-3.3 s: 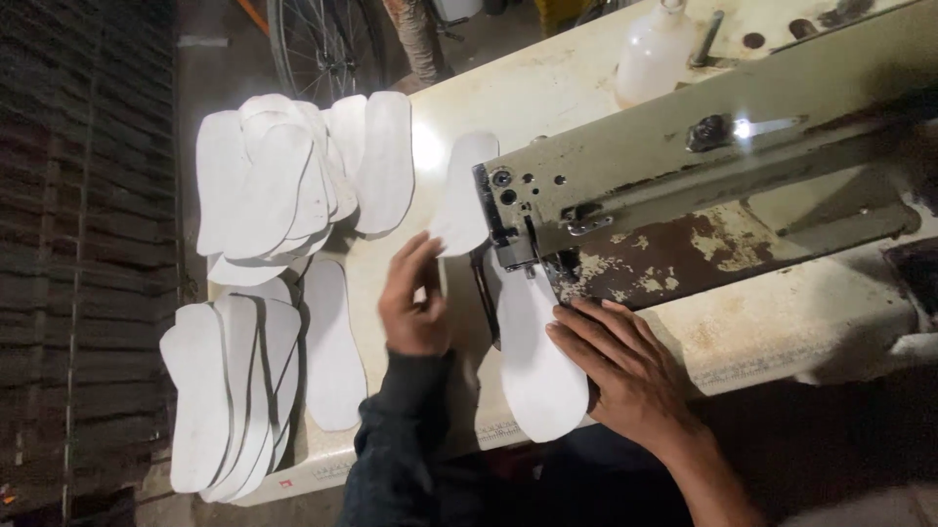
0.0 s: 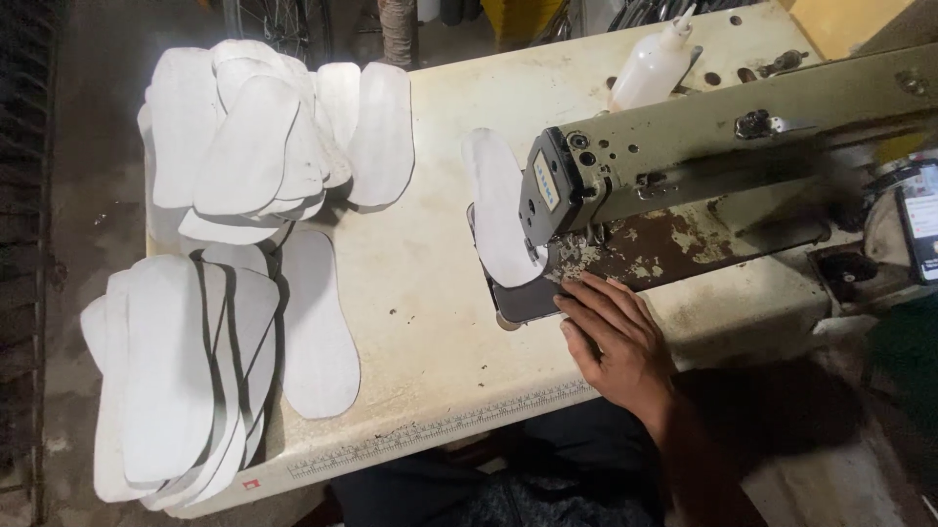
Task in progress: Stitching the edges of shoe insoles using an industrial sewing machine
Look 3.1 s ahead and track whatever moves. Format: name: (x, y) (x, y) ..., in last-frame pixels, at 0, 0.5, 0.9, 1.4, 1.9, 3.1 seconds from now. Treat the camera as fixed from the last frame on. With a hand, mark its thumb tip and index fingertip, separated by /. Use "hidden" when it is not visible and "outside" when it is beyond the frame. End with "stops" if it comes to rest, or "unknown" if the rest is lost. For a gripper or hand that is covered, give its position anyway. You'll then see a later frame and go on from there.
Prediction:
white shoe insole: (500, 208) (500, 208) (500, 208) (500, 208) (500, 208) (453, 295)
white shoe insole: hidden hidden hidden (543, 380) (547, 363) (529, 330)
right hand: (562, 323)/(555, 302) (558, 325)/(554, 304) (562, 329)/(554, 309) (570, 345)/(552, 312) (570, 342)/(552, 311) (558, 357)/(550, 301)

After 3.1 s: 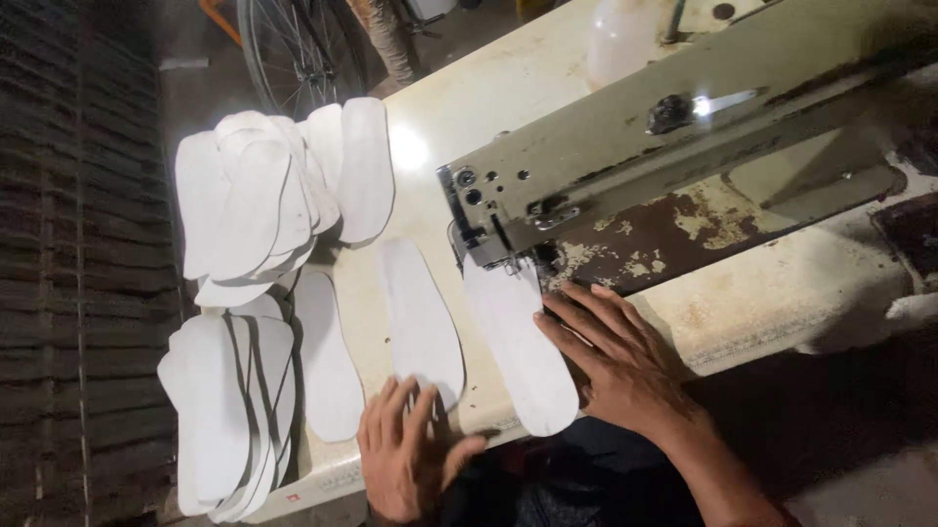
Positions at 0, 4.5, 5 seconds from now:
white shoe insole: (421, 325) (210, 405) (210, 405)
white shoe insole: (520, 344) (454, 188) (454, 188)
right hand: (560, 368)/(534, 314) (555, 338)/(544, 317) (554, 339)/(546, 319)

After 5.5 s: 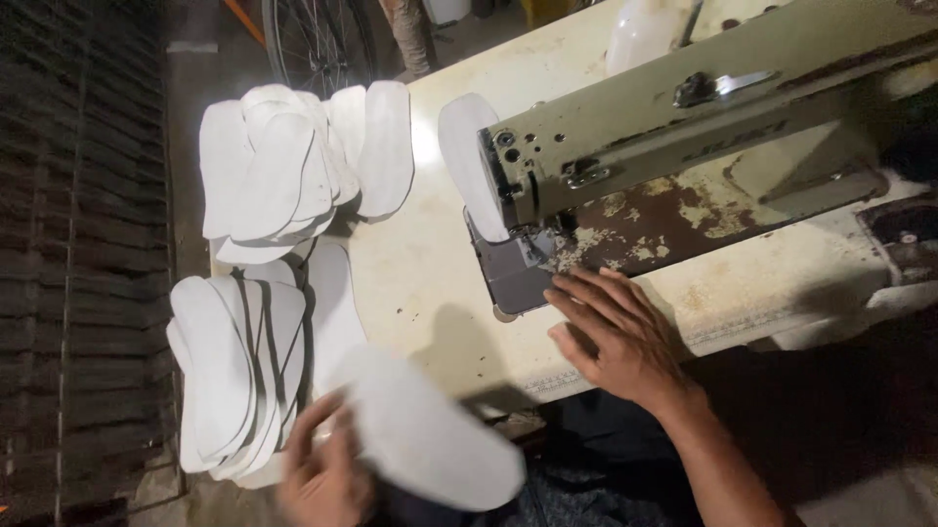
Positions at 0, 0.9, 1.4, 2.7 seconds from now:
white shoe insole: (471, 167) (471, 167) (471, 167) (408, 293)
white shoe insole: (425, 432) (560, 349) (554, 334) (519, 292)
left hand: (341, 414)/(332, 397) (533, 376)/(532, 330) (514, 337)/(499, 294) (337, 389)/(337, 363)
right hand: (554, 330)/(547, 289) (575, 320)/(549, 302) (575, 323)/(543, 304) (598, 350)/(543, 309)

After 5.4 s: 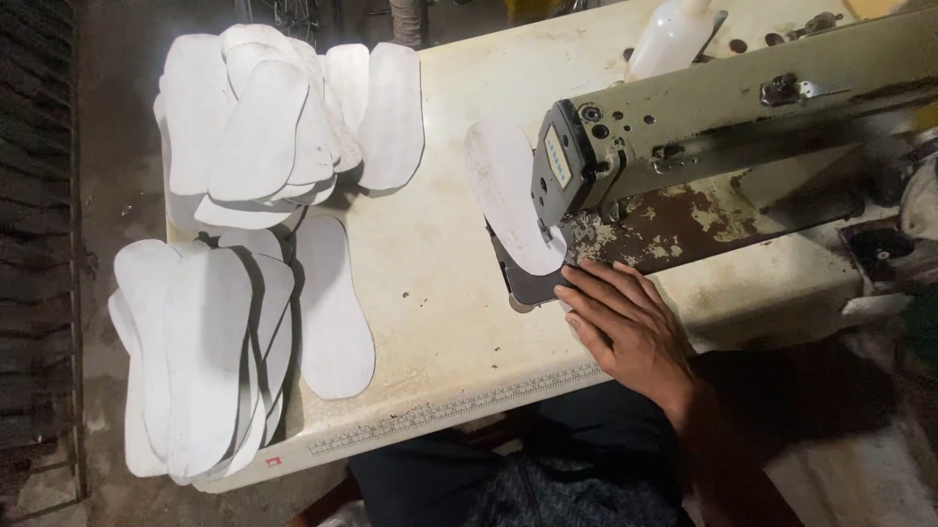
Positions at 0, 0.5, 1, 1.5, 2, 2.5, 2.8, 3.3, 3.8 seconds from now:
white shoe insole: (511, 199) (511, 199) (511, 199) (511, 199) (511, 199) (511, 199) (511, 199) (492, 131) (463, 257)
white shoe insole: hidden hidden (352, 473) (565, 358) (571, 346) (575, 346) (571, 327) (567, 329) (559, 312)
right hand: (566, 317)/(552, 290) (563, 318)/(552, 289) (564, 328)/(563, 282) (576, 330)/(561, 312) (591, 312)/(563, 285) (584, 311)/(560, 278) (577, 342)/(567, 290) (590, 334)/(564, 303) (575, 342)/(569, 300)

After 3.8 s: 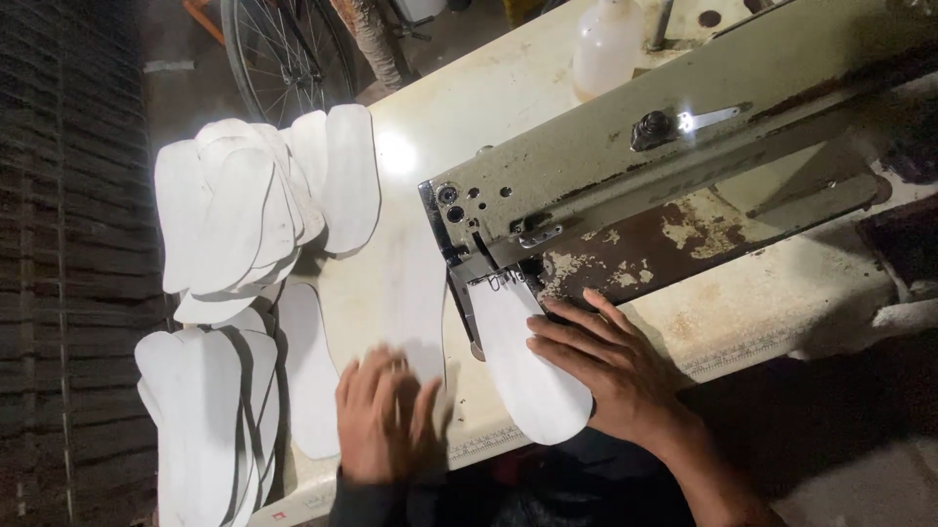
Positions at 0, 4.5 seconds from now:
white shoe insole: (415, 315) (194, 432)
white shoe insole: (526, 354) (458, 182)
left hand: (433, 384)/(413, 380) (356, 470)/(331, 459)
right hand: (551, 382)/(530, 343) (526, 394)/(515, 346)

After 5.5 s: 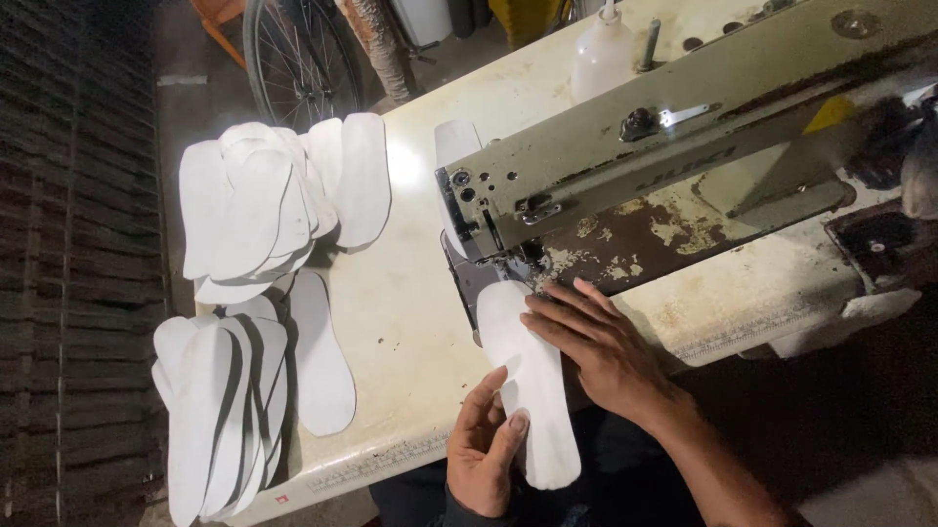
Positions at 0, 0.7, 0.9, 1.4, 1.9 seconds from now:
white shoe insole: (456, 184) (456, 184) (456, 184) (424, 251) (415, 337)
white shoe insole: (528, 385) (523, 345) (521, 347) (513, 346) (504, 319)
left hand: (521, 417)/(503, 375) (468, 372)/(468, 345) (441, 289)/(447, 266) (436, 328)/(422, 295) (387, 446)/(386, 403)
right hand: (574, 334)/(524, 320) (556, 341)/(521, 322) (561, 353)/(521, 320) (566, 372)/(522, 321) (551, 385)/(497, 339)

